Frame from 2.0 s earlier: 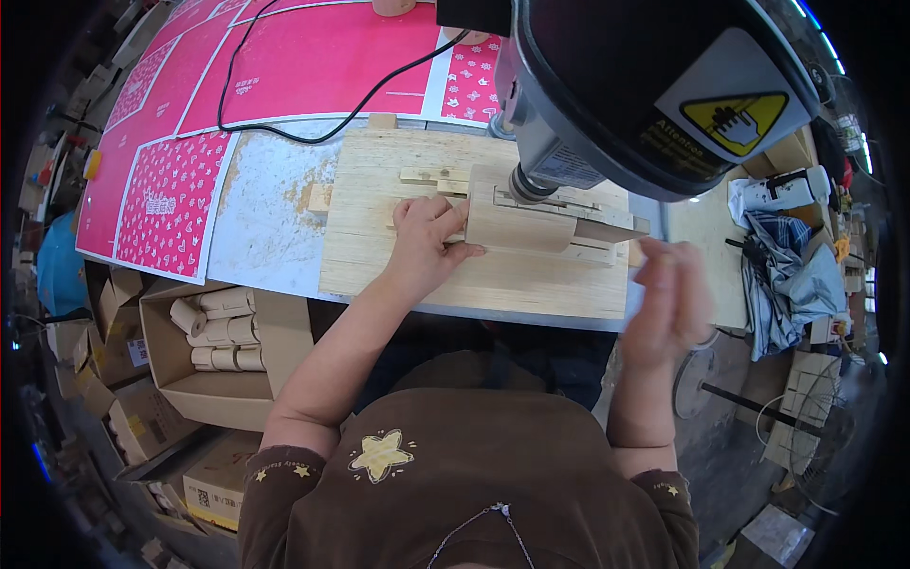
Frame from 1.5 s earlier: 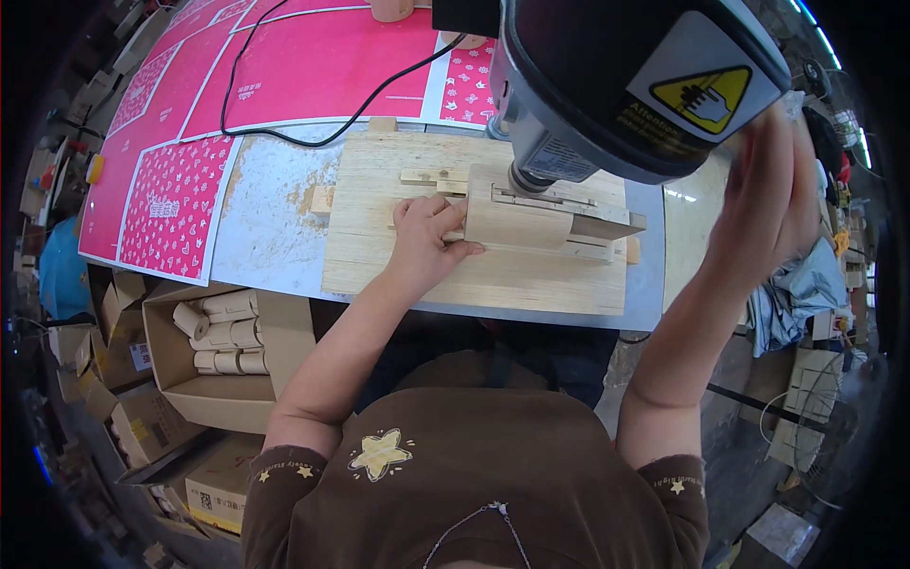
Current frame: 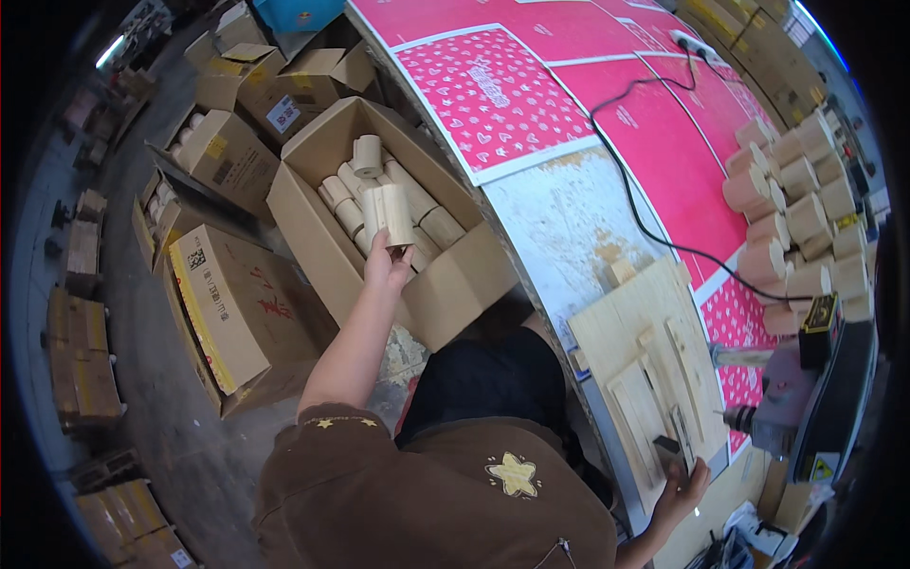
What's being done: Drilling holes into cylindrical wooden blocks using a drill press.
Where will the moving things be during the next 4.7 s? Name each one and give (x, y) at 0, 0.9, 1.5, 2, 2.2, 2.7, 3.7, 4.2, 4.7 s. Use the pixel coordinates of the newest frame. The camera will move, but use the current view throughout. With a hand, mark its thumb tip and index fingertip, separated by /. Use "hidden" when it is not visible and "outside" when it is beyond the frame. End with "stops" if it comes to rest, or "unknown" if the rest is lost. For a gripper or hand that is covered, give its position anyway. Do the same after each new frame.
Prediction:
cylindrical wooden block: (387, 216) (371, 192) stops
cylindrical wooden block: hidden hidden (811, 310) (810, 414) (738, 563) (670, 461) (678, 419) (670, 388) (666, 387)
wooden jig with metal rail: (658, 422) (647, 430) (647, 430) (647, 430) (647, 430) (647, 430) (682, 450) (692, 435) (681, 434)
left hand: (383, 222)/(390, 222) (485, 220)/(471, 240) (439, 203)/(429, 225) (571, 228)/(563, 254) (676, 480)/(697, 434) (660, 460)/(686, 381) (644, 425)/(671, 378) (632, 384)/(659, 357) (630, 379)/(659, 351)
right hand: (676, 468)/(696, 459) (780, 424)/(792, 420) (820, 308)/(836, 322) (805, 429)/(825, 422) outside/(765, 557) (622, 518)/(714, 469) (679, 462)/(700, 458) (712, 449)/(736, 442) (819, 478)/(826, 464)

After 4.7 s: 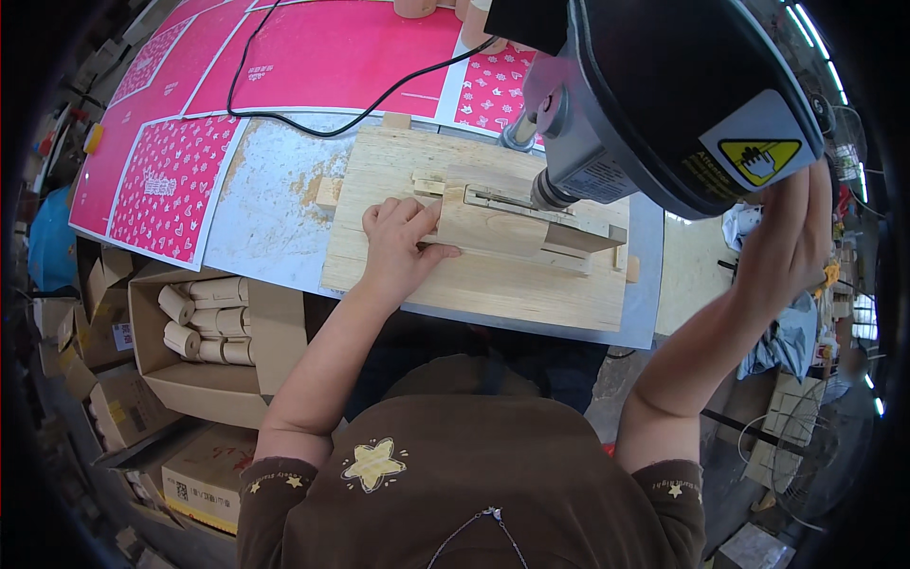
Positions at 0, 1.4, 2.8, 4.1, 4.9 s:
cylindrical wooden block: (492, 223) (534, 225) (390, 251) (494, 222) (490, 214)
wooden jig with metal rail: (569, 238) (602, 243) (535, 269) (570, 241) (566, 239)
drill press feed lever with red knob: hidden (663, 281) hidden hidden (634, 259)
left hand: (451, 254)/(444, 206) (490, 258)/(485, 210) (351, 226)/(351, 247) (457, 255)/(451, 197) (453, 254)/(447, 198)
right hand: (780, 154)/(772, 127) (653, 281)/(642, 268) (579, 277)/(600, 259) (762, 177)/(785, 150) (616, 255)/(613, 235)

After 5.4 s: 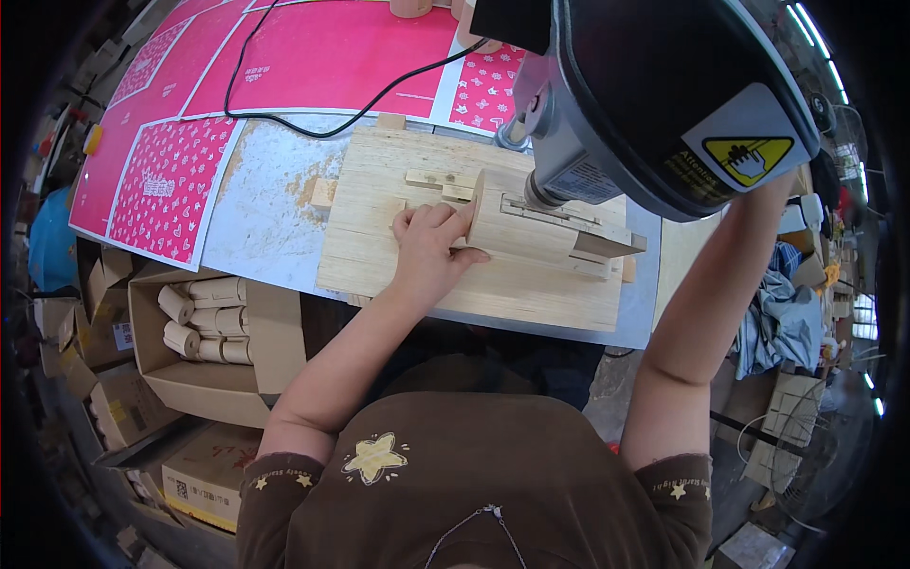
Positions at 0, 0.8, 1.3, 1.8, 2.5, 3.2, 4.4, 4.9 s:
cylindrical wooden block: (523, 220) (520, 220) (519, 218) (397, 251) (514, 220) (482, 217) (521, 222) (522, 221)
wooden jig with metal rail: (594, 246) (593, 245) (578, 232) (519, 267) (573, 236) (561, 237) (594, 243) (596, 244)
drill press feed lever with red knob: (650, 267) (698, 286) hidden hidden hidden hidden (728, 257) (674, 294)
left hand: (481, 259)/(475, 207) (480, 258)/(475, 205) (475, 251)/(470, 215) (360, 231)/(349, 254) (476, 264)/(466, 209) (442, 254)/(436, 212) (476, 258)/(476, 220) (476, 259)/(476, 219)
right hand: (760, 89)/(754, 73) (704, 260)/(699, 247) (588, 233)/(596, 211) (571, 275)/(587, 256) (580, 240)/(593, 213) (769, 123)/(756, 97) (750, 220)/(729, 207) (667, 284)/(662, 266)

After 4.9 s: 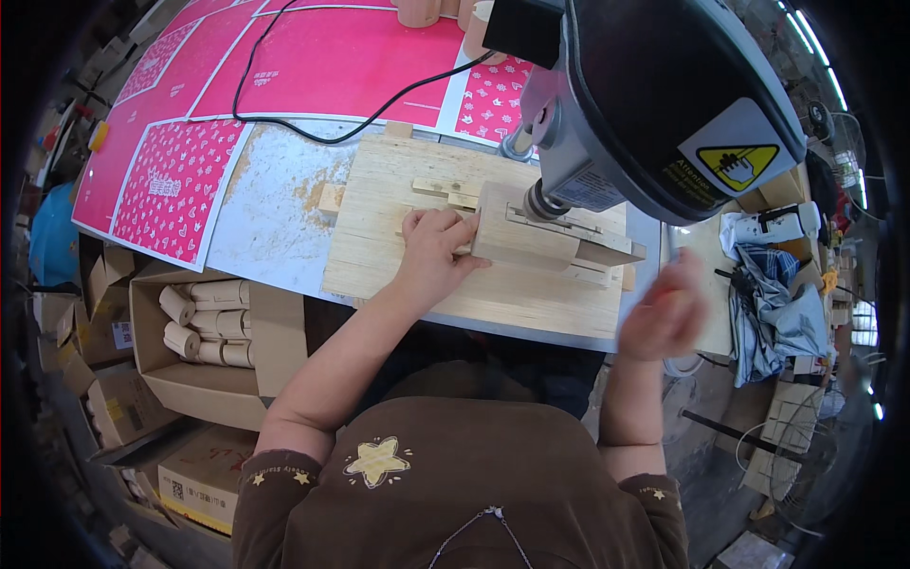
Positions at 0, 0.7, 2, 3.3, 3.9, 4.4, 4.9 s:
cylindrical wooden block: (525, 230) (491, 237) hidden (230, 347) stops
cylindrical wooden block: hidden hidden hidden hidden (419, 301) (445, 266) (511, 252)
wooden jig with metal rail: (597, 252) (570, 257) (534, 272) (485, 258) (561, 274) (547, 268) (577, 268)
drill press feed lever with red knob: (673, 296) hidden (661, 83) hidden hidden hidden hidden
left hand: (480, 266)/(480, 227) (440, 269)/(433, 239) (221, 267)/(225, 256) (567, 340)/(574, 292) (384, 303)/(345, 243) (419, 264)/(386, 207) (477, 285)/(454, 214)
right hand: (665, 288)/(661, 270) (608, 272)/(613, 251) (669, 162)/(676, 147) (704, 371)/(750, 267) (538, 334)/(582, 246) (593, 286)/(607, 266) (587, 278)/(600, 256)

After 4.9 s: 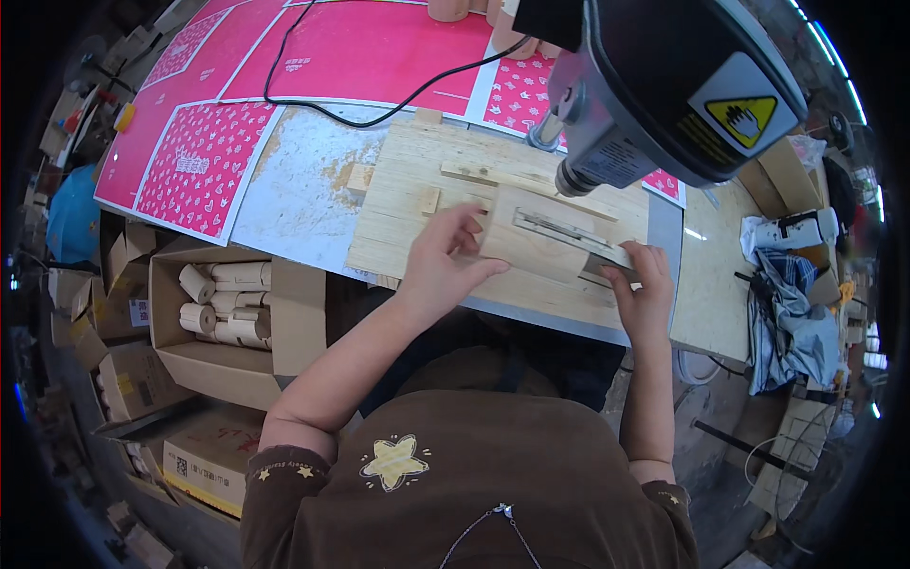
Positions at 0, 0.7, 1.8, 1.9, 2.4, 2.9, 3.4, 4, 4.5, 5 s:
cylindrical wooden block: (537, 236) (519, 208) (518, 208) (515, 208) (549, 218) (545, 218) (545, 216) (434, 233) (464, 241) (477, 226)
wooden jig with metal rail: (600, 260) (594, 231) (592, 236) (589, 235) (616, 245) (607, 246) (598, 231) (562, 253) (561, 263) (563, 252)
drill press feed lever with red knob: hidden hidden (680, 265) (703, 262) (742, 238) (696, 256) hidden hidden hidden hidden
left hand: (503, 267)/(483, 196) (483, 241)/(476, 195) (474, 244)/(475, 198) (473, 244)/(475, 198) (506, 251)/(508, 206) (500, 249)/(503, 205) (506, 247)/(501, 213) (405, 203)/(388, 229) (445, 206)/(425, 234) (460, 211)/(445, 223)
right hand: (610, 268)/(624, 247) (603, 232)/(617, 199) (680, 254)/(674, 236) (707, 258)/(698, 239) (749, 205)/(735, 200) (673, 251)/(676, 243) (610, 240)/(625, 210) (613, 269)/(625, 249) (612, 276)/(624, 256) (606, 271)/(616, 251)

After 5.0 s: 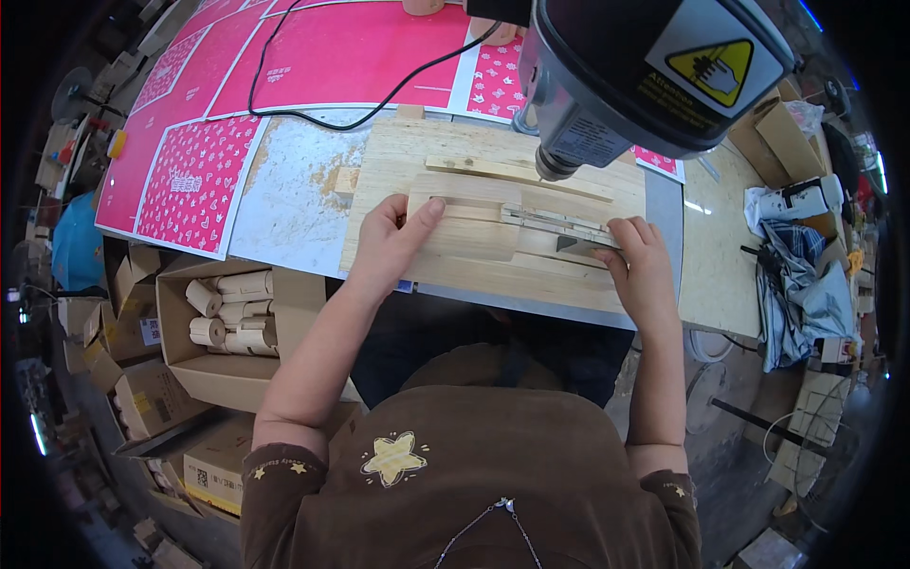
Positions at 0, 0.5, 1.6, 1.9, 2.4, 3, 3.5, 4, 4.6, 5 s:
cylindrical wooden block: (465, 219) (509, 238) (506, 199) (505, 193) (508, 196) (544, 204) (545, 202) (535, 210) (219, 304) hidden
wooden jig with metal rail: (560, 238) (572, 241) (584, 223) (583, 213) (586, 218) (615, 227) (618, 224) (624, 230) (569, 232) (548, 249)
drill press feed lever with red knob: hidden hidden hidden (721, 228) (716, 245) (685, 248) hidden hidden hidden hidden
left hand: (444, 206)/(434, 218) (482, 256)/(462, 234) (468, 239)/(465, 192) (464, 233)/(465, 186) (469, 239)/(468, 190) (502, 241)/(500, 192) (508, 239)/(504, 191) (500, 240)/(484, 217) (219, 320)/(229, 312) (221, 266)/(228, 267)
right hand: (603, 254)/(612, 233) (589, 248)/(595, 222) (737, 18)/(719, 33) (722, 204)/(709, 201) (709, 219)/(701, 210) (676, 231)/(668, 229) (777, 84)/(754, 94) (636, 236)/(636, 214) (638, 250)/(636, 225) (615, 270)/(621, 245)

